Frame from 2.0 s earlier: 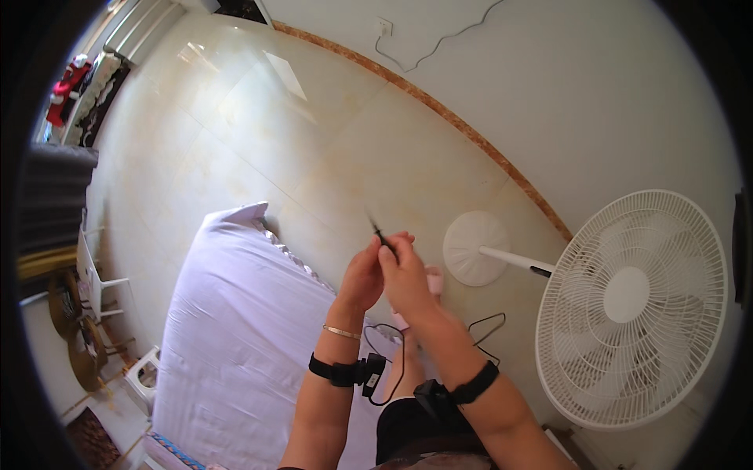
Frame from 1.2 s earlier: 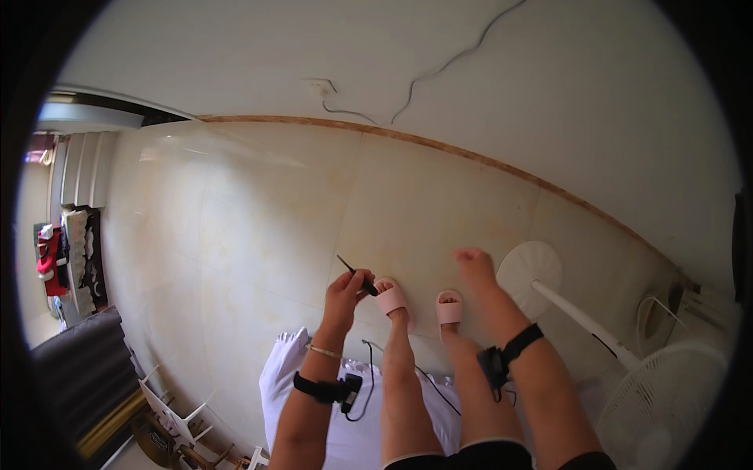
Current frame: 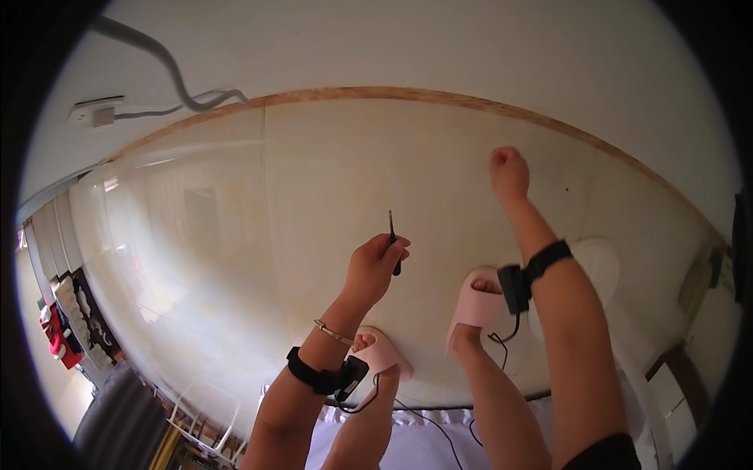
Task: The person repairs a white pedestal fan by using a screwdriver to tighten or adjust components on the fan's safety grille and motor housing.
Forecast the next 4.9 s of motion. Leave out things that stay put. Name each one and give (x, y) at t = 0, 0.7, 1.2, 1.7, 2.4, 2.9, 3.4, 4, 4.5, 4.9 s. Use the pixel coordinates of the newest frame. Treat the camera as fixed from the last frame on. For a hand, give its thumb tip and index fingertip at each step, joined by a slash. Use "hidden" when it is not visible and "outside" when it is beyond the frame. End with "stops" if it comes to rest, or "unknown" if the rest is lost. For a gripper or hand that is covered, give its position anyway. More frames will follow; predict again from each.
right hand: (486, 158)/(487, 159) outside unknown

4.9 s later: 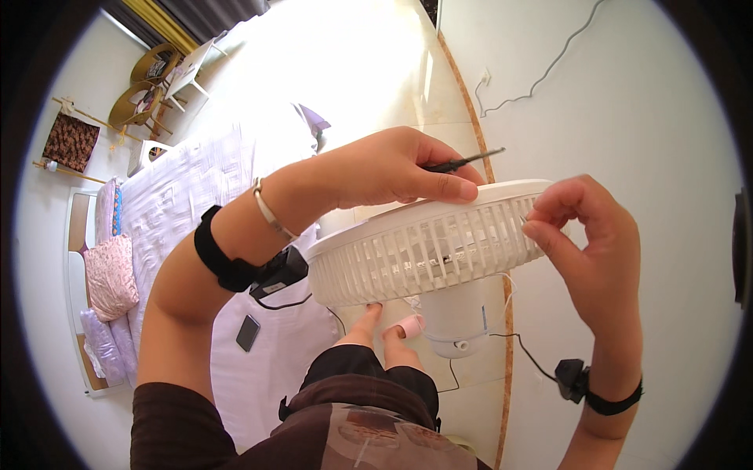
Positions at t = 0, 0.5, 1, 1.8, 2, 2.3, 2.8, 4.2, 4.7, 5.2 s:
black-handled screwdriver: (459, 163) (513, 168) (538, 191) (528, 234) (525, 235) (529, 236) (533, 234) (536, 241) (526, 251) (508, 264)
small metal screw: (524, 219) hidden hidden (509, 191) (510, 197) (513, 198) (516, 198) hidden hidden (493, 234)
left hand: (468, 204)/(463, 189) (509, 220)/(491, 209) (520, 227)/(509, 207) (500, 185)/(501, 180) (502, 187)/(504, 185) (505, 186)/(504, 184) (508, 182)/(507, 185) (520, 196)/(503, 201) (504, 210)/(487, 210) (474, 247)/(485, 234)
right hand: (526, 227)/(540, 218) (520, 218)/(544, 212) (523, 212)/(530, 178) (523, 245)/(524, 213) (519, 248)/(520, 216) (522, 248)/(522, 217) (526, 250)/(529, 220) (526, 231)/(528, 208) (512, 240)/(520, 230) (494, 265)/(505, 269)

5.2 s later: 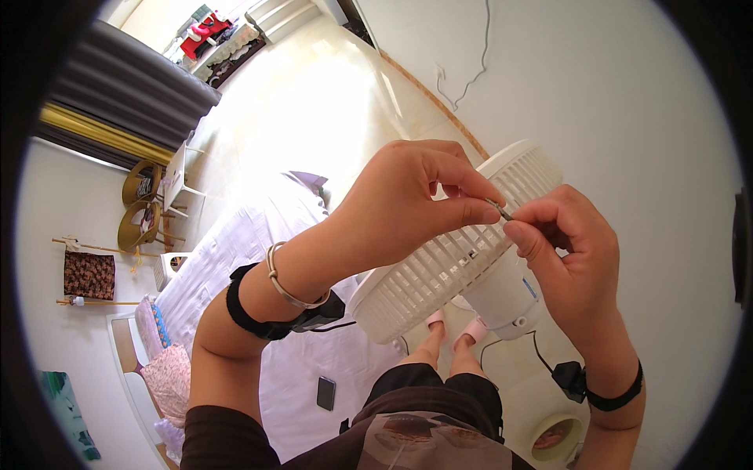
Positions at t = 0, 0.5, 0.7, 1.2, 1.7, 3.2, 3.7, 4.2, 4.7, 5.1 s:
black-handled screwdriver: (515, 222) (513, 239) (513, 246) (501, 247) (491, 246) (515, 250) (520, 253) (514, 257) (510, 257) (506, 259)
small metal screw: (491, 203) (487, 214) (484, 209) (481, 208) (470, 209) (490, 214) (492, 218) (483, 219) (480, 219) (476, 219)
left hand: (480, 222)/(484, 206) (479, 237)/(481, 222) (474, 227)/(476, 218) (480, 230)/(475, 217) (470, 238)/(476, 213) (423, 149)/(461, 175) (439, 165)/(465, 173) (451, 187)/(460, 174) (449, 200)/(458, 179) (447, 197)/(458, 176)
right hand: (504, 228)/(515, 228) (494, 237)/(503, 233) (493, 249)/(502, 230) (496, 264)/(498, 245) (487, 265)/(486, 246) (512, 268)/(514, 252) (523, 272)/(524, 256) (511, 276)/(515, 257) (507, 277)/(514, 258) (502, 281)/(514, 259)

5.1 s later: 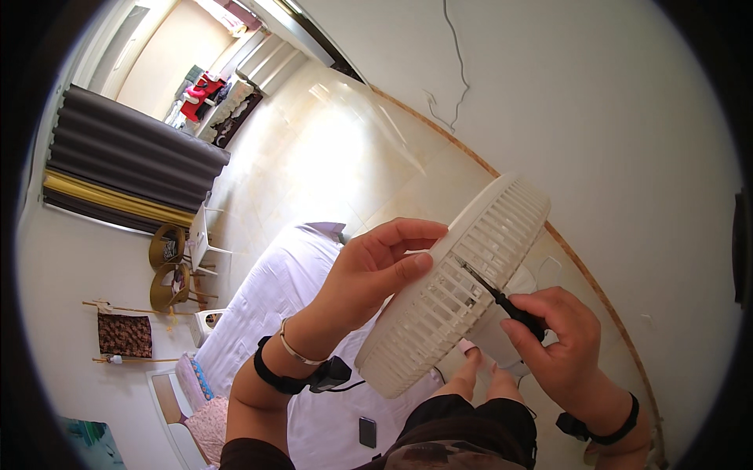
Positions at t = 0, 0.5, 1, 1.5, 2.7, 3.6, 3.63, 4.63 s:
black-handled screwdriver: (501, 300) (502, 299) (505, 302) (533, 313) (594, 287) (518, 345) (515, 346) (456, 303)
small metal screw: (464, 264) (460, 264) (464, 268) (487, 289) hidden hidden hidden hidden
left hand: (422, 254)/(435, 225) (422, 255)/(435, 224) (424, 257)/(438, 226) (416, 255)/(427, 229) (325, 287)/(335, 269) (396, 361)/(403, 357) (402, 363)/(409, 358) (446, 373)/(459, 371)
right hand: (500, 323)/(508, 299) (501, 322)/(510, 298) (502, 323)/(511, 300) (533, 324)/(541, 304) (588, 297)/(589, 276) (508, 347)/(516, 344) (504, 348)/(510, 344) (450, 315)/(458, 315)

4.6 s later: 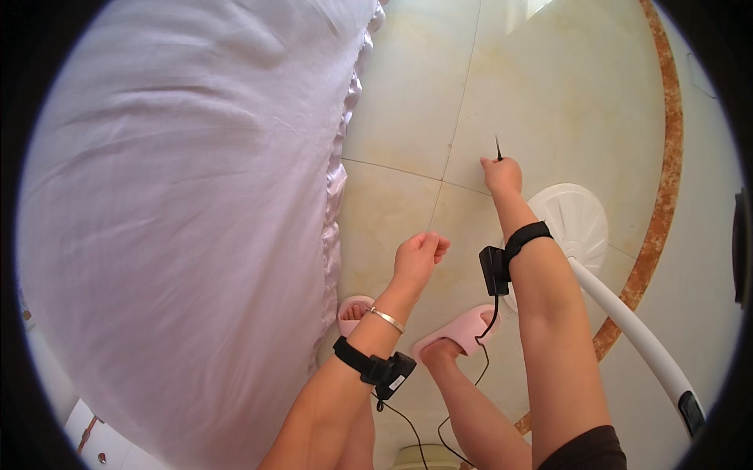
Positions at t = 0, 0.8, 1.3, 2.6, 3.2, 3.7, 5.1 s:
black-handled screwdriver: (500, 156) (502, 277) (491, 365) outside outside hidden outside
small metal screw: hidden (467, 274) hidden outside outside hidden outside
left hand: (425, 228)/(439, 242) (452, 284)/(456, 272) (430, 307)/(428, 307) outside unknown
right hand: (480, 159)/(484, 169) (470, 259)/(470, 276) (460, 363)/(454, 348) outside outside unknown

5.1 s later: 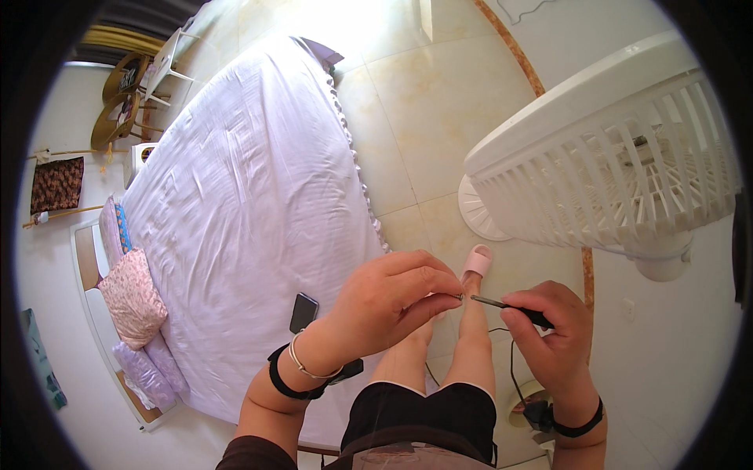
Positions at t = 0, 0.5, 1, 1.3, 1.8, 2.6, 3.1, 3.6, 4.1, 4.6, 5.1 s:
black-handled screwdriver: (513, 308) (503, 308) (526, 284) (568, 240) (593, 197) (592, 168) (586, 162) (616, 135) (636, 127) (632, 87) (662, 78)
small metal screw: (460, 297) (460, 297) (497, 271) hidden hidden (578, 106) (576, 89) (572, 69) (551, 61) (515, 17) (532, 2)
left hand: (442, 309)/(446, 293) (445, 310)/(450, 295) (488, 285)/(503, 271) (551, 217)/(557, 212) (582, 132)/(584, 138) (587, 128)/(582, 111) (567, 97)/(597, 90) (548, 60)/(564, 55) (530, 43)/(544, 40) (490, 3)/(515, 3) outside
right hand: (494, 310)/(500, 297) (490, 309)/(497, 298) (516, 286)/(527, 267) (550, 248)/(558, 218) (579, 221)/(592, 180) (574, 193)/(592, 155) (575, 189)/(590, 154) (616, 166)/(633, 147) (636, 158)/(652, 142) (626, 108)/(648, 106) (644, 69)/(663, 74)

